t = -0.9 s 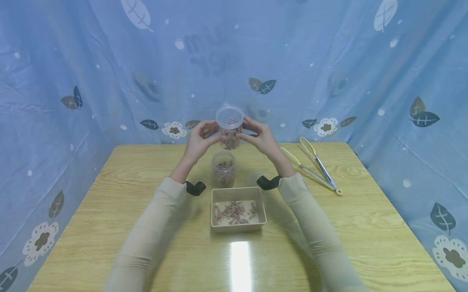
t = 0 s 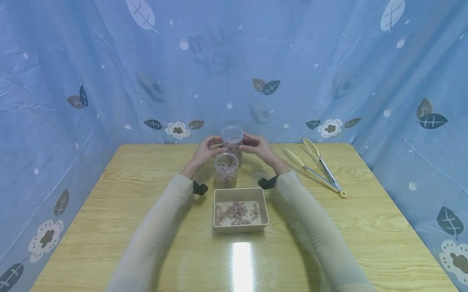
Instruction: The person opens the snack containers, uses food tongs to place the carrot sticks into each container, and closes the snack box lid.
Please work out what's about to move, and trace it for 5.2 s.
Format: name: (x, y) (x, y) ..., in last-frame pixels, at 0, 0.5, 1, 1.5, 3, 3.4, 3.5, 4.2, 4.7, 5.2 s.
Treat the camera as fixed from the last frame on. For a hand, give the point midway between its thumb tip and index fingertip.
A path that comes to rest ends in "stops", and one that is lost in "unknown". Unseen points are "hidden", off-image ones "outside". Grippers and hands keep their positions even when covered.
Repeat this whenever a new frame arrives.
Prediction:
clear plastic snack jar with lid: (233, 141) (231, 150) (231, 154) (229, 144) stops
clear plastic snack jar: (227, 170) (227, 170) (227, 170) (227, 170) (227, 169) (225, 161) (224, 160) (230, 170) (232, 172) (234, 171)
clear round plastic lid: (259, 178) (259, 178) (259, 178) (259, 178) (259, 180) (258, 166) (256, 161) (248, 156) (244, 160) (244, 161)
left hand: (224, 144) (224, 150) (225, 150) (219, 153) (226, 172) (225, 163) (224, 161) (234, 166) (238, 170) (238, 170)
right hand: (242, 140) (243, 147) (244, 148) (251, 158) (261, 177) (258, 165) (256, 162) (251, 163) (245, 167) (240, 163)

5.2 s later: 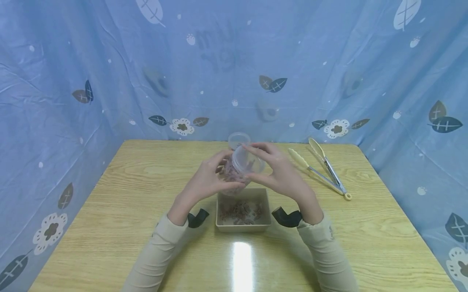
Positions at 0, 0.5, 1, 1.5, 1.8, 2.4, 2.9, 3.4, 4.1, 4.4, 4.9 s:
clear plastic snack jar: (238, 170) (241, 179) (242, 189) (239, 171) (241, 175) (247, 204) (243, 187) (243, 173) (237, 161) (239, 158) (239, 162)
clear round plastic lid: (249, 160) (246, 163) (247, 174) (245, 158) (247, 161) (248, 184) (246, 171) (247, 160) (239, 148) (239, 148) (238, 152)
left hand: (243, 169) (241, 173) (241, 180) (239, 169) (241, 171) (243, 192) (242, 178) (242, 171) (233, 158) stops
right hand: (245, 162) (254, 161) (252, 173) (247, 159) (247, 159) (253, 176) (249, 171) (250, 161) (253, 151) stops

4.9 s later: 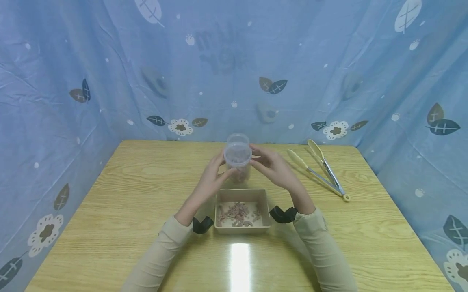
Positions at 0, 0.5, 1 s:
clear round plastic lid: (238, 154) (239, 160) (239, 163)
right hand: (250, 154) (250, 161) (251, 165)

